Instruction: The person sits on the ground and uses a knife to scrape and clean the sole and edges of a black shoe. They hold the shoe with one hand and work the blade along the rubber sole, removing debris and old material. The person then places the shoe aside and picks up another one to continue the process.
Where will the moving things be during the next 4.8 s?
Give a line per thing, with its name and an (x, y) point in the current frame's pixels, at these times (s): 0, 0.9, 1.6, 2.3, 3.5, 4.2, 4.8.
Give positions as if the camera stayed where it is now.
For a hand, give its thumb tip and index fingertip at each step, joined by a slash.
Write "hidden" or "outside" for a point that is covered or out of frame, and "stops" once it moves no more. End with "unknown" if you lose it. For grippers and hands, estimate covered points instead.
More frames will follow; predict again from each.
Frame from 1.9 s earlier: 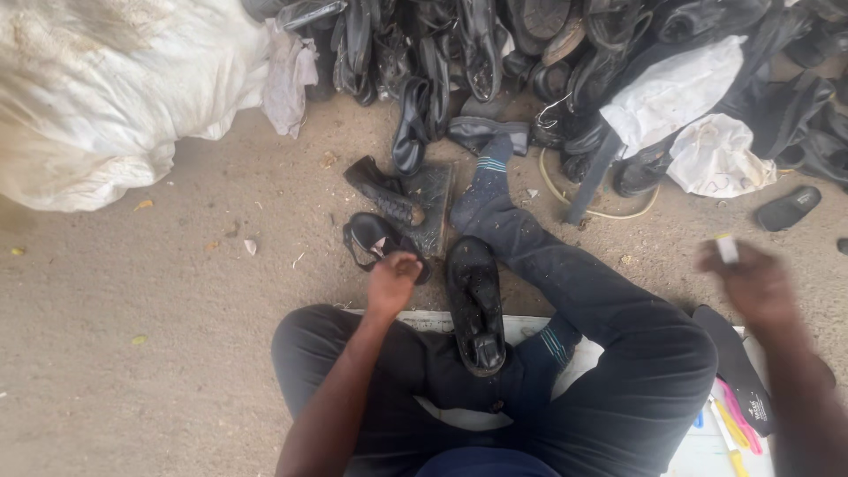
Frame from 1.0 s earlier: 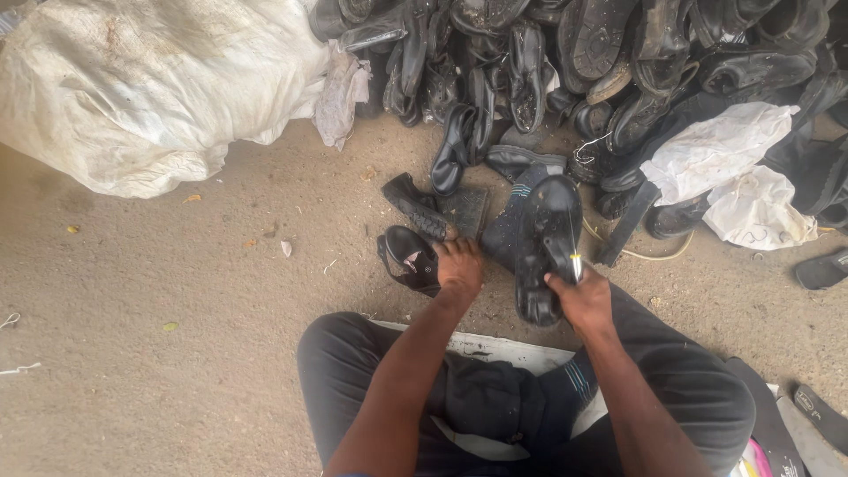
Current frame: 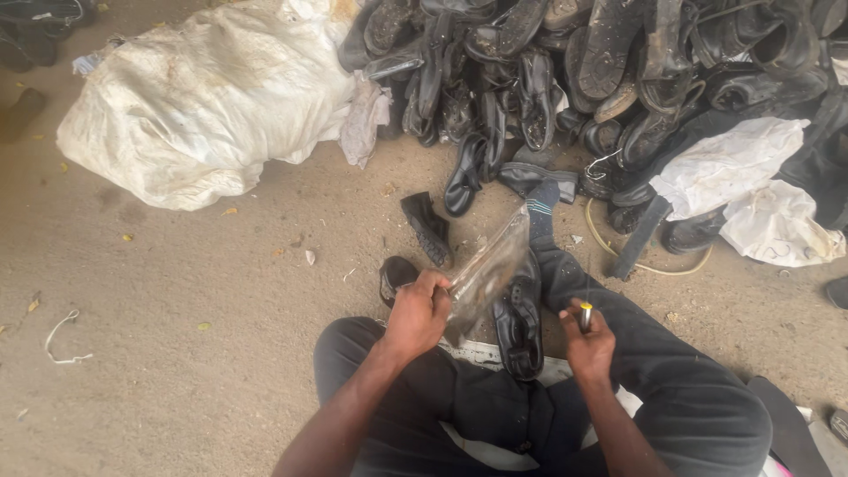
knife with yellow handle: (584, 315) (529, 320) (523, 346) (532, 318) (497, 283) (512, 314) (500, 316)
large black lace-up shoe: (518, 322) (506, 309) (529, 154) stops
small black strap shoe with pink lining: (399, 280) (410, 295) (428, 280) (487, 280) (486, 269) stops
left hand: (437, 290)/(438, 285) (413, 275)/(406, 267) (441, 303)/(432, 298) (491, 294)/(488, 283) (491, 295)/(485, 297) (485, 292)/(481, 287) (483, 293)/(482, 292)
right hand: (565, 314)/(575, 303) (509, 336)/(523, 336) (521, 346)/(519, 361) (536, 354)/(541, 342) (508, 301)/(511, 297) (522, 332)/(520, 312) (509, 326)/(502, 323)

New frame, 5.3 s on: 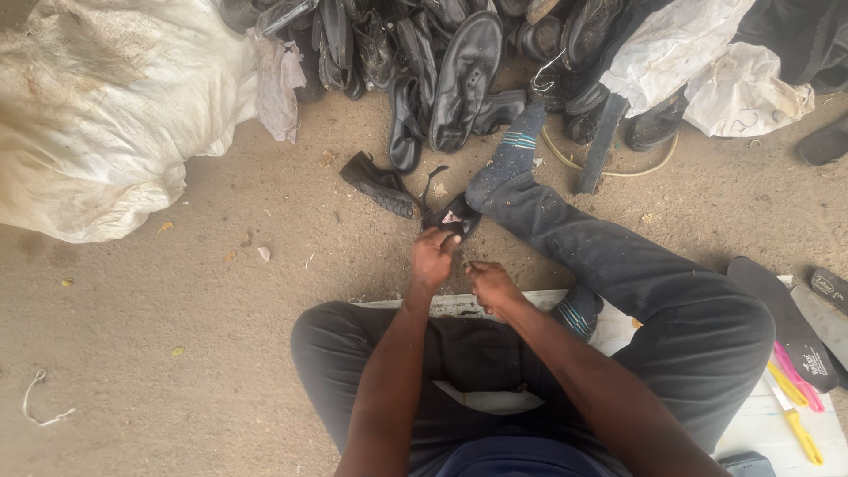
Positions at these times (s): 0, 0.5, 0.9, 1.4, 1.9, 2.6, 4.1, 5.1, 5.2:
knife with yellow handle: (464, 262) (457, 288) (476, 300) (471, 305) (463, 295) (494, 281) (478, 277) (480, 259) (483, 263)
small black strap shoe with pink lining: (453, 220) (455, 223) (465, 237) (466, 235) (468, 238) (467, 231) (469, 232) (451, 239) (454, 239)
left hand: (457, 238)/(454, 235) (451, 231)/(451, 227) (463, 236)/(465, 231) (443, 233)/(453, 232) (438, 275)/(464, 260) (490, 251)/(485, 241) (458, 256)/(470, 231) (465, 231)/(458, 230) (464, 232)/(458, 235)
right hand: (470, 270)/(470, 264) (458, 295)/(456, 303) (478, 315)/(478, 314) (471, 327)/(463, 324) (469, 313)/(462, 309) (496, 292)/(491, 296) (477, 290)/(472, 295) (485, 272)/(485, 273) (484, 273)/(486, 272)

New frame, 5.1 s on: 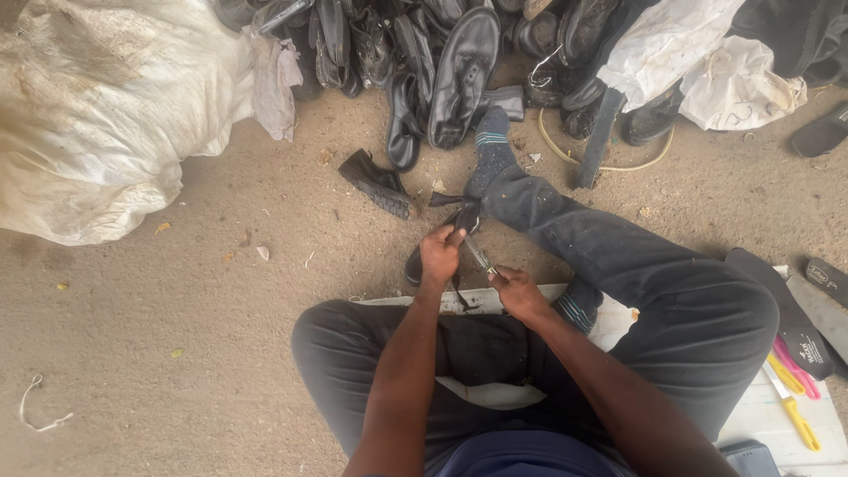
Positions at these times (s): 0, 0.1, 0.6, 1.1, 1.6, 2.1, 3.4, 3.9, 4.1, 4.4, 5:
knife with yellow handle: (480, 256) (482, 260) (472, 268) (469, 275) (482, 266) (477, 287) (493, 269) (471, 268) (476, 272) (488, 276) (448, 277)
small black strap shoe with pink lining: (450, 236) (453, 236) (451, 237) (446, 232) (450, 231) (450, 232) (464, 249) (464, 246) (465, 245) (469, 243) (462, 242)
left hand: (464, 228)/(457, 227) (463, 229)/(457, 232) (453, 228)/(456, 226) (442, 219)/(446, 220) (468, 267)/(455, 260) (458, 260)/(458, 255) (450, 259)/(429, 246) (445, 271)/(428, 269) (443, 283)/(432, 278) (447, 290)/(443, 289) (445, 301)/(442, 300)
right hand: (485, 269)/(484, 269) (484, 269)/(485, 269) (474, 277)/(477, 276) (474, 284)/(477, 275) (480, 270)/(480, 266) (480, 292)/(482, 302) (494, 290)/(496, 279) (482, 281)/(481, 275) (489, 283)/(486, 276) (507, 287)/(509, 292) (471, 285)/(466, 278)

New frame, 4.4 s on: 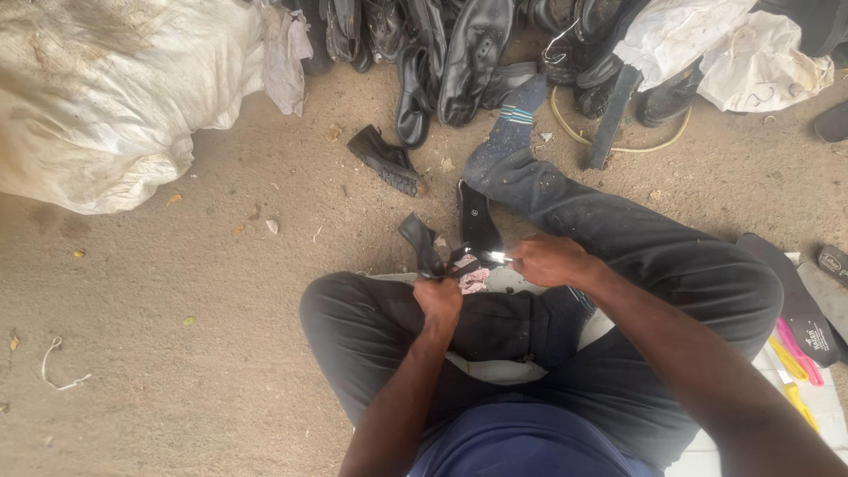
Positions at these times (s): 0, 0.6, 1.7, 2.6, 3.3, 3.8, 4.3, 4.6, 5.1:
knife with yellow handle: (494, 256) (454, 255) (502, 244) (479, 230) (506, 207) (527, 189) (526, 193) (504, 201) (509, 200)
small black strap shoe with pink lining: (476, 223) (469, 221) (467, 230) (462, 228) (460, 214) (461, 221) (300, 139) hidden hidden
small black shoe with chunky sole: (384, 160) (384, 160) (384, 160) (384, 160) (384, 160) (384, 160) (384, 160) (384, 165) (414, 220)
left hand: (453, 270)/(449, 269) (450, 280)/(447, 279) (463, 251)/(448, 224) (457, 229)/(441, 199) (589, 62)/(534, 46) (466, 213)/(434, 209) (287, 159)/(294, 157) (379, 184)/(394, 163) (440, 232)/(433, 217)
right hand: (512, 267)/(514, 272) (476, 264)/(472, 258) (518, 263)/(518, 251) (494, 247)/(491, 234) (511, 226)/(505, 223) (522, 217)/(520, 214) (523, 223)/(521, 218) (506, 234)/(505, 228) (510, 232)/(510, 225)

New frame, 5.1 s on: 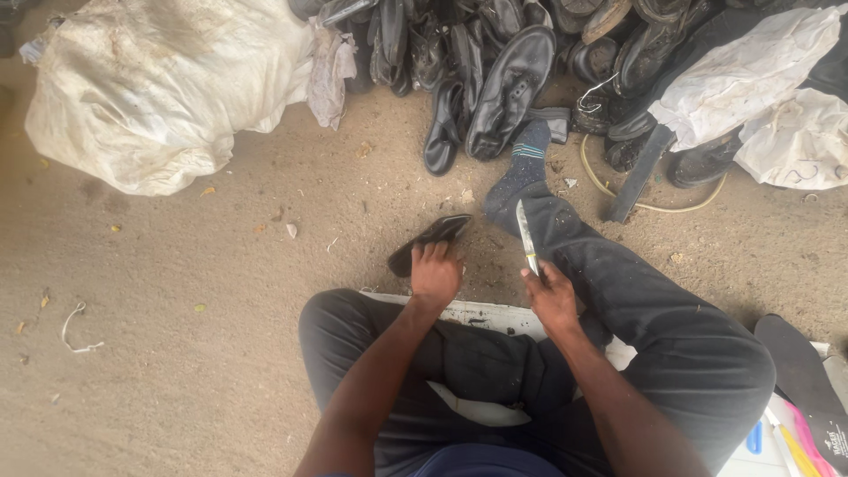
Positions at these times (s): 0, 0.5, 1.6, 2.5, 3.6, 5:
knife with yellow handle: (526, 238) (529, 244) (479, 269) (499, 263) (491, 268) (476, 283)
small black shoe with chunky sole: (428, 244) (446, 238) (444, 242) (455, 229) (449, 243) (449, 243)
left hand: (453, 259)/(448, 243) (436, 243)/(428, 227) (445, 235)/(433, 249) (457, 232)/(441, 226) (444, 251)/(440, 236) (443, 258)/(435, 249)
right hand: (523, 271)/(524, 263) (525, 278)/(525, 265) (495, 294)/(495, 278) (512, 291)/(517, 276) (507, 295)/(509, 274) (492, 306)/(496, 289)

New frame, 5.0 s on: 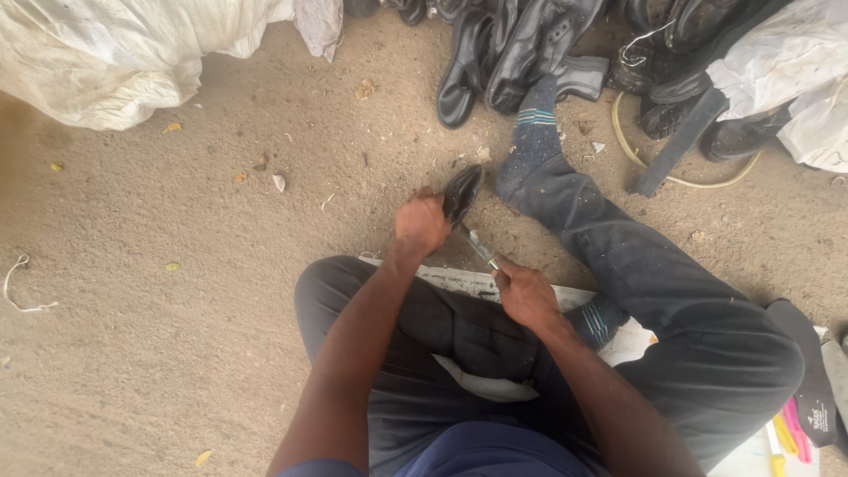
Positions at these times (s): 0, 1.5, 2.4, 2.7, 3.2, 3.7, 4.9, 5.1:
knife with yellow handle: (480, 248) (476, 245) (474, 243) (474, 243) (518, 221) (507, 209) (494, 208) (496, 212)
left hand: (444, 218)/(435, 207) (459, 222)/(438, 220) (457, 221)/(438, 220) (454, 219)/(436, 217) (470, 216)/(458, 198) (468, 199)/(449, 184) (476, 198)/(462, 196) (474, 196)/(458, 195)
right hand: (497, 274)/(500, 255) (493, 265)/(494, 251) (490, 263)/(490, 249) (491, 263)/(488, 248) (533, 248)/(537, 226) (520, 242)/(524, 224) (498, 229)/(504, 200) (500, 238)/(507, 214)

